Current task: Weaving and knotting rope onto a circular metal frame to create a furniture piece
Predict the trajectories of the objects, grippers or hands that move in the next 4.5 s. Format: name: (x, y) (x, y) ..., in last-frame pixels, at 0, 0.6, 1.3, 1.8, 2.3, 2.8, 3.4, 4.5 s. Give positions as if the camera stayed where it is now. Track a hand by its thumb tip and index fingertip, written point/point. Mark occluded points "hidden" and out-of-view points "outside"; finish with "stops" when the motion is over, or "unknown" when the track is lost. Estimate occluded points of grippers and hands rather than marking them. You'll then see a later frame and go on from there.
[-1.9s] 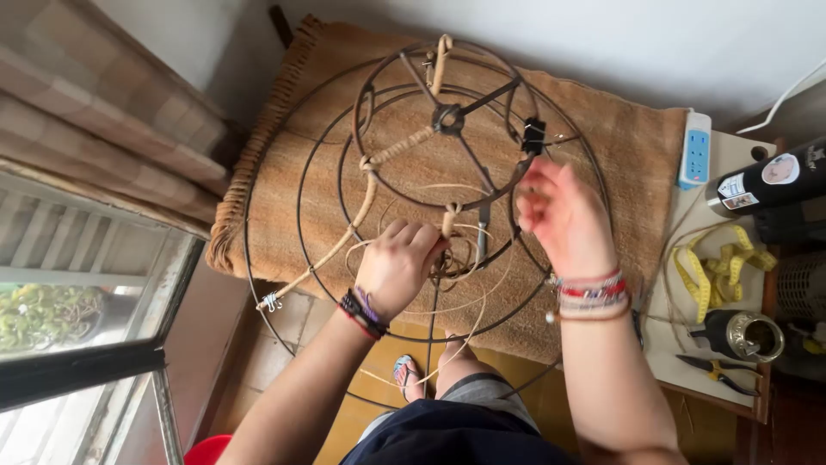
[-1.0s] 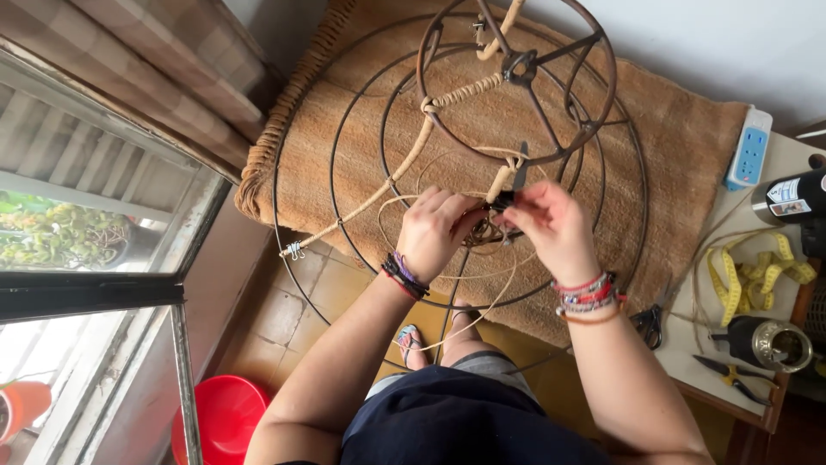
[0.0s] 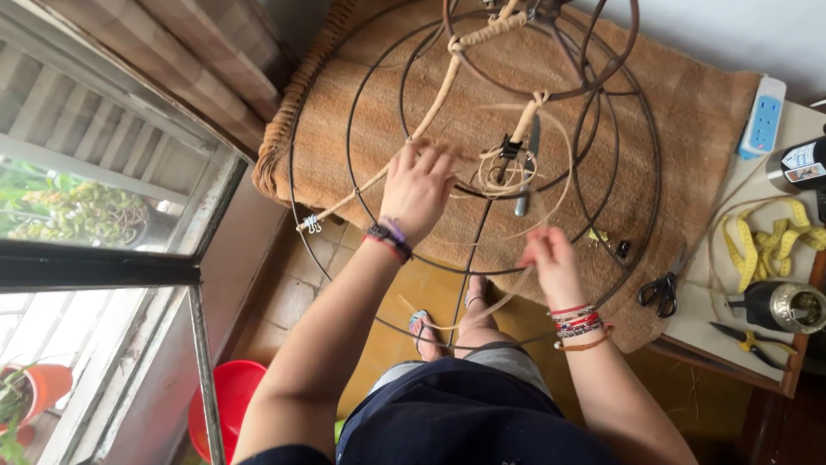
long tan rope strand: (510, 181) (507, 175) (520, 167) (520, 174) (514, 169) (508, 185) (506, 174) (507, 178)
left hand: (453, 179)/(456, 151) (482, 355)/(485, 350) (422, 211)/(421, 165) (450, 273)/(438, 273) (428, 222)/(408, 189) (464, 278)/(464, 279) (436, 182)/(433, 177) (382, 288)/(380, 292)
right hand: (533, 237)/(529, 234) (484, 265)/(469, 248) (510, 284)/(507, 274) (589, 216)/(559, 203) (586, 223)/(591, 207) (496, 303)/(499, 320) (503, 242)/(498, 227) (563, 232)/(549, 232)

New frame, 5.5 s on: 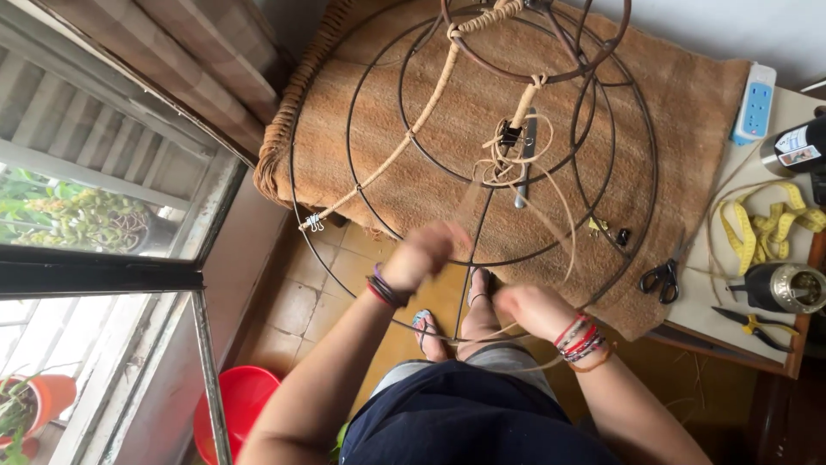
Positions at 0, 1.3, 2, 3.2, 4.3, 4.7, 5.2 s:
long tan rope strand: (514, 174) (502, 177) (546, 181) (500, 232) (495, 204) (500, 189) (490, 186)
left hand: (447, 257)/(462, 262) (415, 238)/(428, 226) (554, 193)/(549, 202) (500, 336)/(504, 342) (454, 242)/(475, 233) (443, 211)/(441, 207) (492, 244)/(495, 241)
right hand: (505, 300)/(503, 310) (531, 172)/(516, 161) (499, 235)/(499, 256) (523, 273)/(508, 263) (470, 298)/(472, 311) (470, 316)/(469, 322) (509, 218)/(494, 223)

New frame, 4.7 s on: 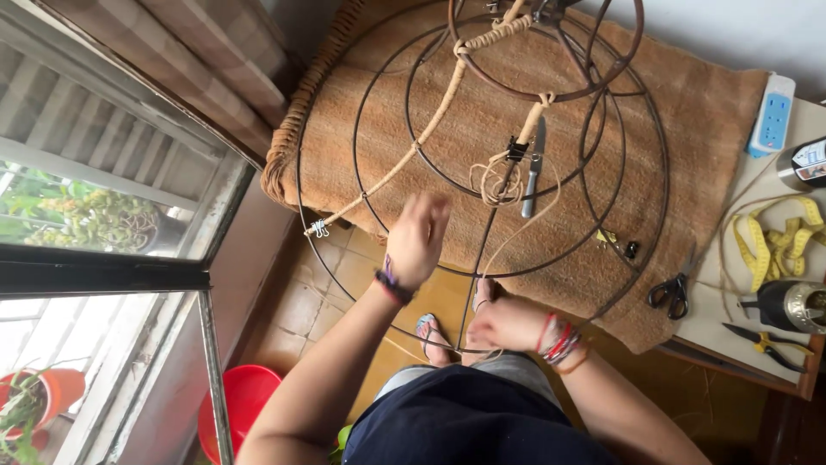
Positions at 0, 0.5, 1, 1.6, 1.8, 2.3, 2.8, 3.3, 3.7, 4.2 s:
long tan rope strand: (506, 196) (496, 196) (500, 187) (507, 185) (507, 189) (497, 203) (501, 200) (511, 218) (518, 195) (523, 197)
left hand: (448, 218)/(446, 214) (497, 254)/(500, 251) (322, 242)/(327, 262) (477, 179)/(484, 161) (494, 167)/(480, 175) (494, 290)/(492, 290) (470, 307)/(481, 306) (479, 310)/(471, 317) (453, 340)/(464, 341) (463, 290)/(469, 287)
right hand: (473, 325)/(472, 331) (514, 229)/(499, 234) (570, 187)/(554, 193) (550, 190)/(543, 190) (556, 185)/(552, 179) (477, 242)/(459, 250) (484, 270)/(463, 283) (480, 259)/(456, 265) (481, 253)/(462, 266) (490, 263)/(468, 266)

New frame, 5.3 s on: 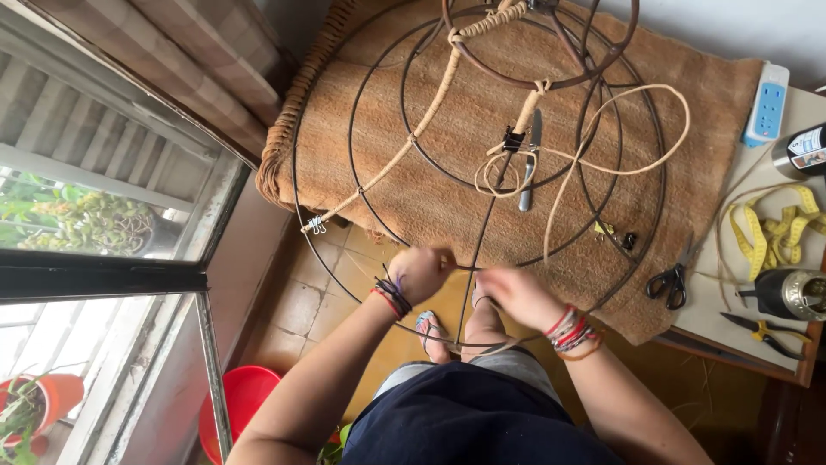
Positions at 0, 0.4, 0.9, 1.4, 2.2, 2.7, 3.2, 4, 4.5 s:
long tan rope strand: (561, 161) (566, 165) (497, 184) (500, 184) (517, 213) (505, 219) (523, 201) (525, 225) (527, 220)
left hand: (461, 263)/(456, 262) (500, 180)/(485, 208) (340, 221)/(347, 252) (471, 192)/(452, 164) (467, 265)/(481, 270) (458, 269)/(467, 266) (453, 248)/(481, 259) (470, 310)/(477, 316) (474, 312)/(484, 319)
right hand: (489, 285)/(477, 282) (510, 245)/(502, 237) (568, 206)/(553, 228) (533, 164)/(530, 158) (460, 280)/(447, 272) (487, 318)/(481, 326) (482, 315)/(482, 329) (494, 279)/(477, 277) (502, 261)/(480, 258)

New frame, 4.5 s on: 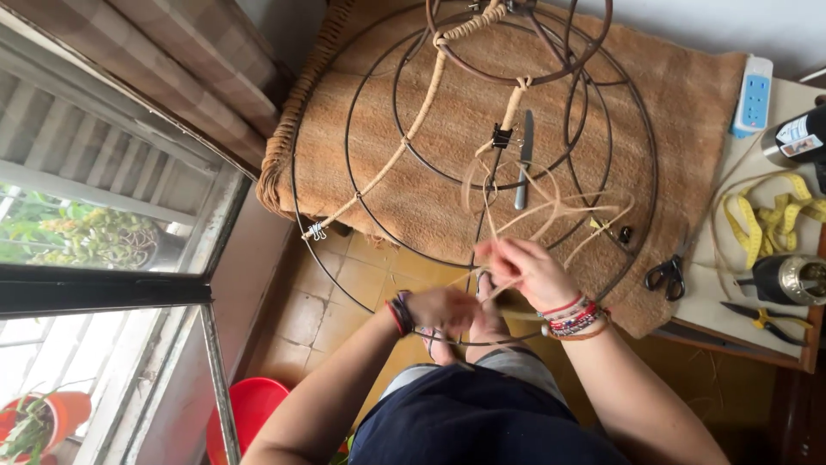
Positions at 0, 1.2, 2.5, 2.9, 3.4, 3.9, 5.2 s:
long tan rope strand: (523, 217) (510, 229) (502, 227) (499, 246) (497, 256) (500, 267) (501, 214)
left hand: (474, 310)/(484, 316) (475, 220)/(489, 222) (483, 316)/(484, 321) (461, 289)/(473, 300) (447, 333)/(461, 328) (457, 236)/(476, 259) (439, 195)/(469, 197)
right hand: (500, 258)/(478, 255) (482, 255)/(465, 232) (497, 229)/(474, 233) (494, 274)/(474, 278) (510, 270)/(482, 277) (495, 328)/(493, 338) (465, 269)/(464, 260)

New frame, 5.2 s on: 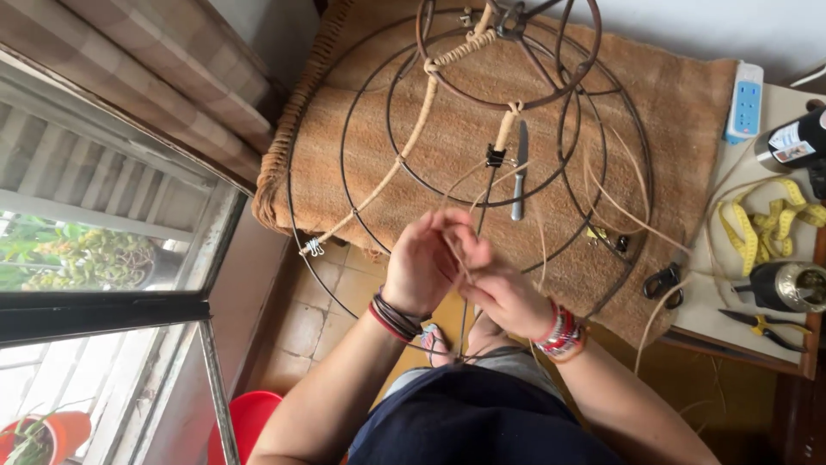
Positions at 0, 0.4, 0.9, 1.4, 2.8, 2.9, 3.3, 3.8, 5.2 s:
long tan rope strand: (497, 232) (509, 241) (493, 261) (496, 298) (480, 249) (483, 254) (483, 268) (472, 256) (468, 245)
left hand: (434, 216)/(464, 216) (362, 230)/(373, 251) (510, 335)/(502, 354) (476, 286)/(510, 287) (483, 336)/(468, 344) (474, 324)/(466, 324) (471, 375)/(471, 358) (455, 315)/(445, 307) (475, 175)/(472, 177)
right hand: (462, 288)/(461, 279) (540, 265)/(541, 282) (523, 268)/(498, 271) (506, 349)/(500, 353) (512, 261)/(476, 257) (508, 289)/(491, 282) (496, 243)/(461, 243) (497, 258)/(468, 252) (509, 160)/(516, 148)

